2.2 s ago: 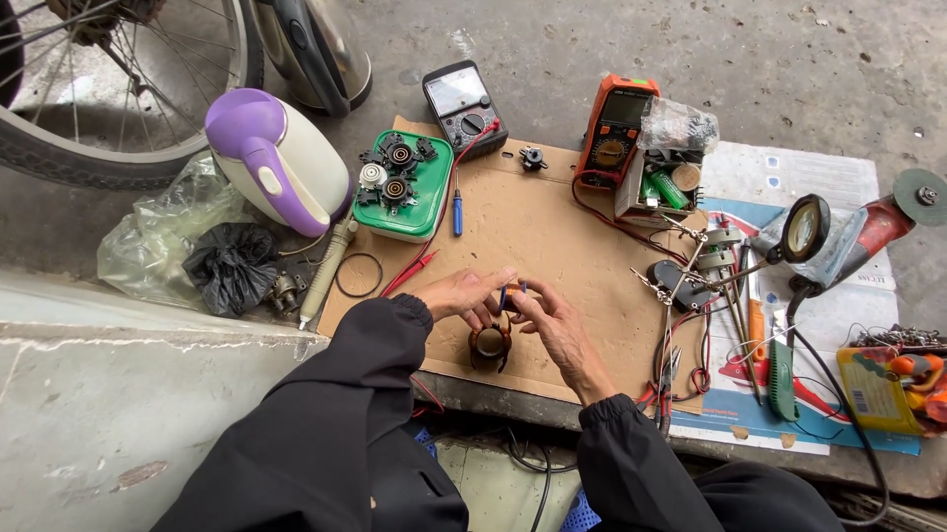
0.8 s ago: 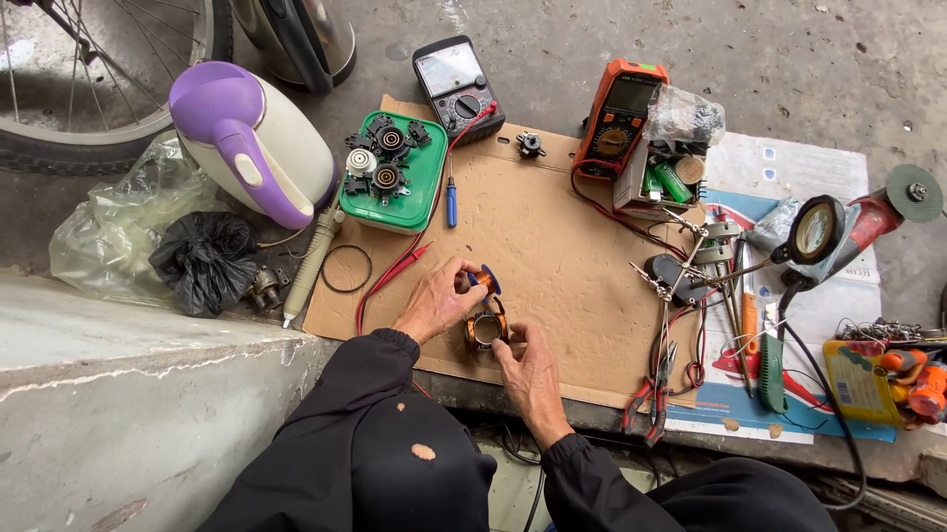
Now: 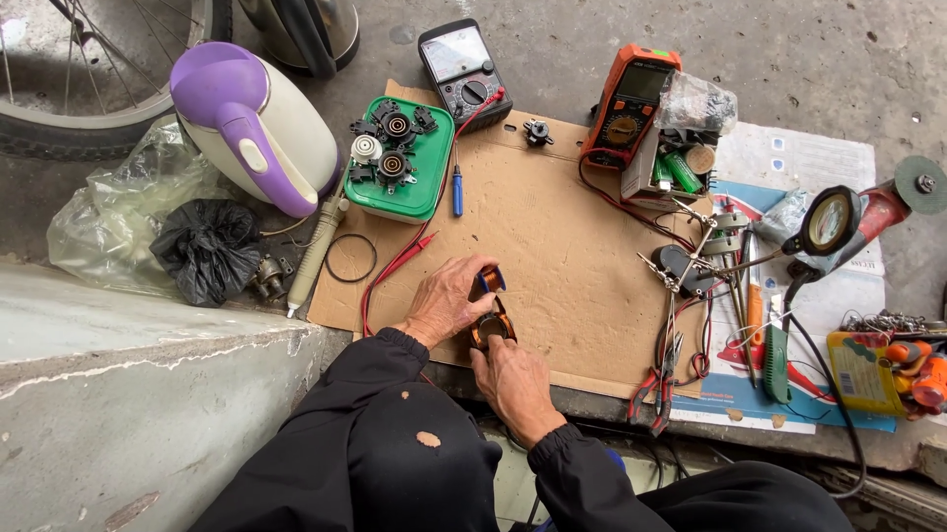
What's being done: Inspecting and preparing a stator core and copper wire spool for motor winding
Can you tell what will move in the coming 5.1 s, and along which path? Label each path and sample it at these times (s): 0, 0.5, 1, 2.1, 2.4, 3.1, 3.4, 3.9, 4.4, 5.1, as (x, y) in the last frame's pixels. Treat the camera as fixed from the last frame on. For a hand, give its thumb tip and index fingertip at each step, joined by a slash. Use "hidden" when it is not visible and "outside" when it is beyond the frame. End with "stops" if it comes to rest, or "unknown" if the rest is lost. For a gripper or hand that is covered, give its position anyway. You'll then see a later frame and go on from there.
blue spool of copper wire: (490, 279) (462, 307) (441, 312) (453, 322) (451, 318) (455, 315) (449, 324) (458, 326) (455, 332) (434, 324)
motor stator core with copper windings: (493, 330) (507, 331) (509, 333) (547, 339) (549, 340) (547, 329) (563, 337) (581, 333) (573, 320) (600, 333)
left hand: (490, 298)/(497, 264) (473, 322)/(466, 281) (455, 322)/(446, 288) (470, 333)/(455, 303) (469, 330)/(450, 304) (470, 322)/(447, 304) (448, 321)/(437, 305) (460, 320)/(444, 312) (456, 328)/(444, 319) (432, 320)/(424, 307)
right hand: (474, 353)/(490, 343) (478, 333)/(502, 357) (503, 338)/(501, 338) (573, 341)/(561, 345) (551, 349)/(558, 342) (530, 341)/(533, 359) (573, 334)/(561, 336) (598, 344)/(604, 335) (555, 335)/(569, 342) (616, 332)/(622, 328)

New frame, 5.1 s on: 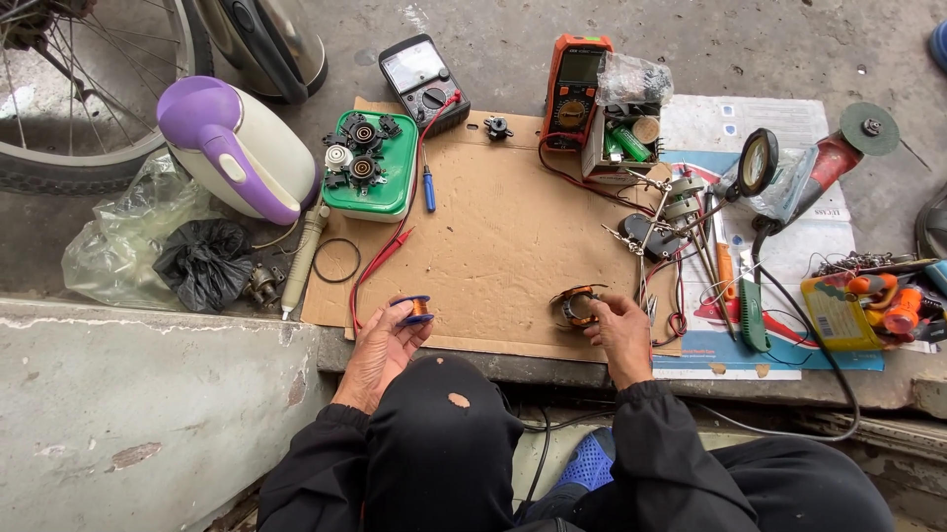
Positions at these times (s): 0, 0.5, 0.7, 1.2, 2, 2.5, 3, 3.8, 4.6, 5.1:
blue spool of copper wire: (413, 310) (405, 339) (406, 335) (406, 327) (458, 285) (525, 267) (535, 212) (559, 185) (553, 217) (550, 233)
motor stator core with copper windings: (579, 307) (570, 295) (563, 286) (586, 280) (574, 293) stops
left hand: (409, 306)/(403, 297) (403, 333)/(395, 329) (404, 331)/(395, 322) (401, 327)/(394, 301) (439, 275)/(450, 257) (501, 242)/(516, 243) (540, 247)/(513, 178) (554, 182)/(535, 171) (548, 205)/(544, 220) (546, 232)/(548, 231)
right hand: (591, 303)/(600, 301) (558, 316)/(571, 315) (557, 303)/(562, 310) (571, 290)/(581, 293) (566, 268)/(555, 253) (540, 287)/(532, 268) (555, 212)/(543, 215) (577, 206)/(574, 133) (559, 236)/(551, 189) (568, 197)/(547, 198)

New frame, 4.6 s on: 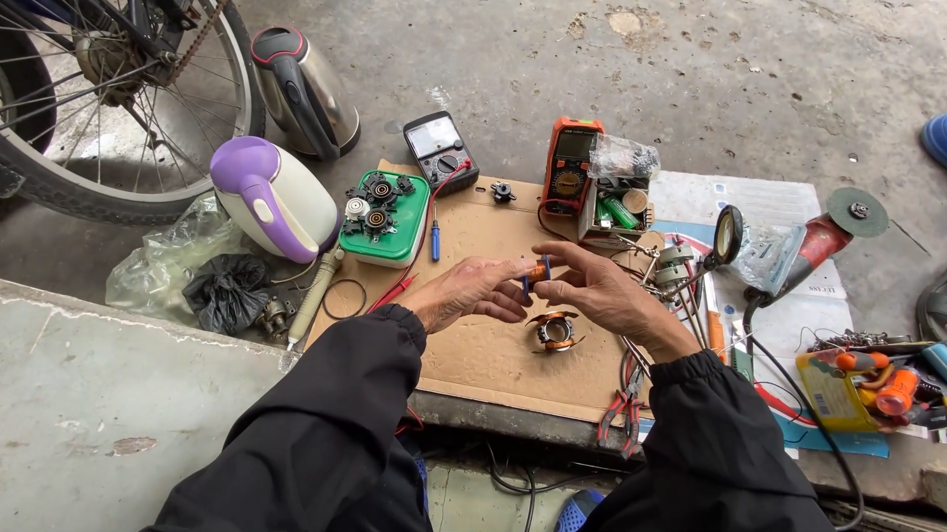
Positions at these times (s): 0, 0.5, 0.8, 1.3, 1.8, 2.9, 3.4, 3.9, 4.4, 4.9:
blue spool of copper wire: (537, 273) (535, 288) (534, 295) (527, 315) (521, 311) (535, 310) (535, 286) (543, 291) (536, 281) (552, 268)
motor stator core with copper windings: (555, 331) (555, 331) (555, 331) (555, 331) (555, 331) hidden (540, 325) (530, 330) (524, 318) (519, 326)
left hand: (529, 263)/(531, 276) (531, 287)/(537, 287) (530, 278)/(529, 292) (514, 298)/(525, 315) (515, 288)/(521, 299) (565, 334)/(556, 344) (546, 344)/(537, 344) (554, 339)/(527, 335) (529, 329)/(521, 316) (511, 325)/(496, 303)
right hand: (539, 291)/(538, 248) (546, 256)/(534, 256) (540, 295)/(533, 281) (531, 322)/(527, 284) (517, 315)/(520, 297) (535, 321)/(536, 300) (530, 293)/(532, 275) (538, 299)/(543, 279) (533, 291)/(537, 269) (545, 278)/(550, 255)

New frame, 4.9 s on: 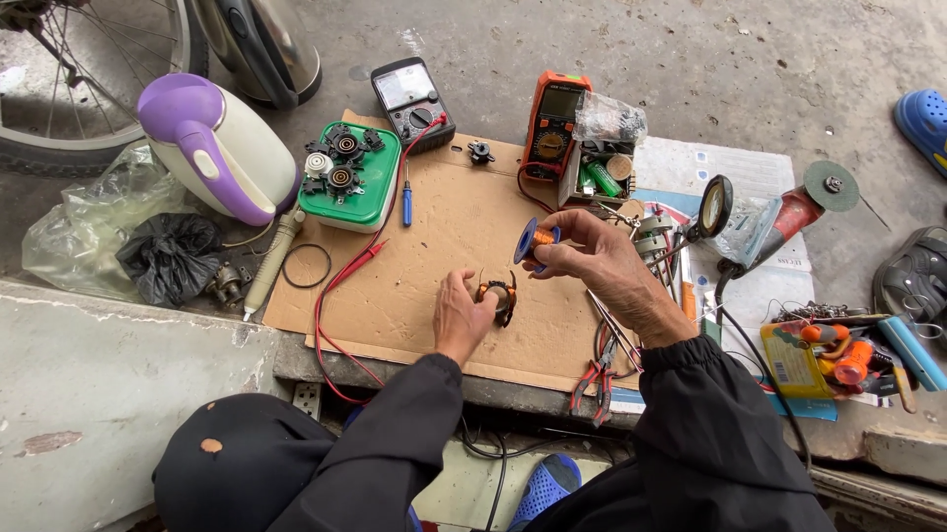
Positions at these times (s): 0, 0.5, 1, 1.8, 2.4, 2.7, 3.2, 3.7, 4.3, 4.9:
blue spool of copper wire: (540, 242) (560, 224) (567, 256) (569, 257) (564, 280) (557, 270) (526, 218) (533, 221) (519, 249) (508, 269)
motor stator core with copper windings: (497, 300) (508, 317) (508, 337) (504, 337) (495, 347) stops
left hand: (488, 298)/(473, 275) (497, 321)/(500, 300) (484, 334)/(491, 317) (486, 341)/(491, 334) (557, 339)/(563, 224) (547, 321)/(542, 231) (509, 231)/(507, 195) (544, 246)/(527, 174) (531, 273)/(517, 219) (514, 290)/(498, 245)
right hand: (534, 253)/(538, 228) (559, 229)/(560, 207) (566, 253)/(565, 238) (583, 259)/(567, 238) (593, 261)/(568, 255) (592, 250)/(558, 244) (547, 282)/(551, 211) (545, 246)/(538, 205) (536, 243)/(524, 252) (513, 249)/(510, 273)

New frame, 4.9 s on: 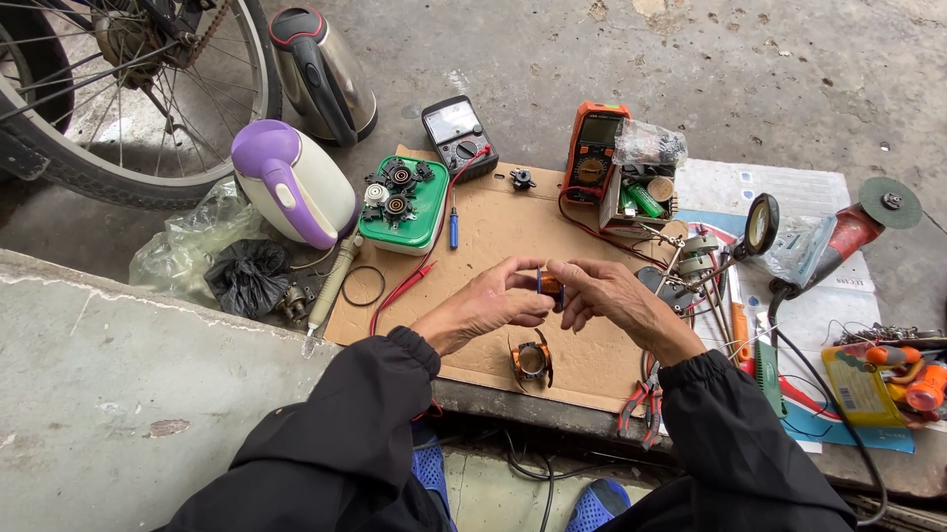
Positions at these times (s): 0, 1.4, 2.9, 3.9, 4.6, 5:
blue spool of copper wire: (550, 285) (525, 321) (525, 332) (546, 310) (560, 302) (585, 267)
motor stator core with copper windings: (531, 361) (531, 361) (522, 367) (532, 358) (533, 355) (538, 342)
left hand: (558, 304)/(541, 264) (517, 297)/(519, 315) (529, 375)/(511, 363) (525, 357)/(527, 327) (526, 351)/(517, 322) (513, 346)/(527, 322)
right hand: (556, 266)/(553, 290) (530, 306)/(522, 298) (526, 345)/(524, 322) (546, 304)/(545, 302) (570, 286)/(556, 296) (604, 250)/(590, 269)

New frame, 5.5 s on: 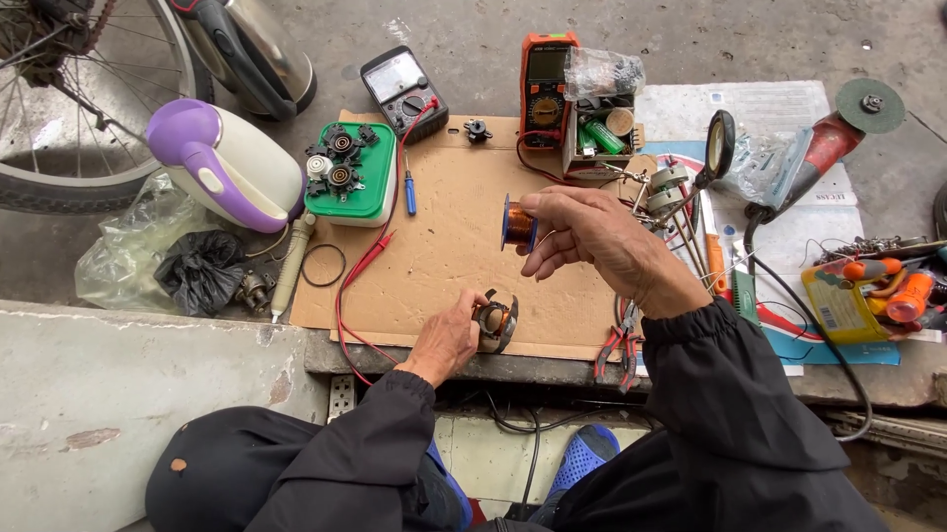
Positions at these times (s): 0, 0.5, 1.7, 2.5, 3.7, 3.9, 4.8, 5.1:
blue spool of copper wire: (519, 226) (522, 206) (536, 204) (513, 209) (502, 265) (499, 277) (491, 274) (484, 273)
motor stator core with copper windings: (494, 321) (502, 303) (502, 317) stops
left hand: (465, 326)/(481, 305) (497, 305)/(489, 288) (549, 237)/(532, 176) (503, 209)/(505, 188) (496, 267)/(489, 240) (487, 261)/(487, 259) (498, 290)/(478, 251) (498, 287)/(482, 265)
right hand: (533, 201)/(531, 225) (542, 180)/(527, 207) (563, 173)/(548, 198) (521, 218)/(518, 182) (502, 249)/(503, 266) (496, 254)/(487, 244) (489, 251)/(500, 280) (485, 251)/(498, 282)

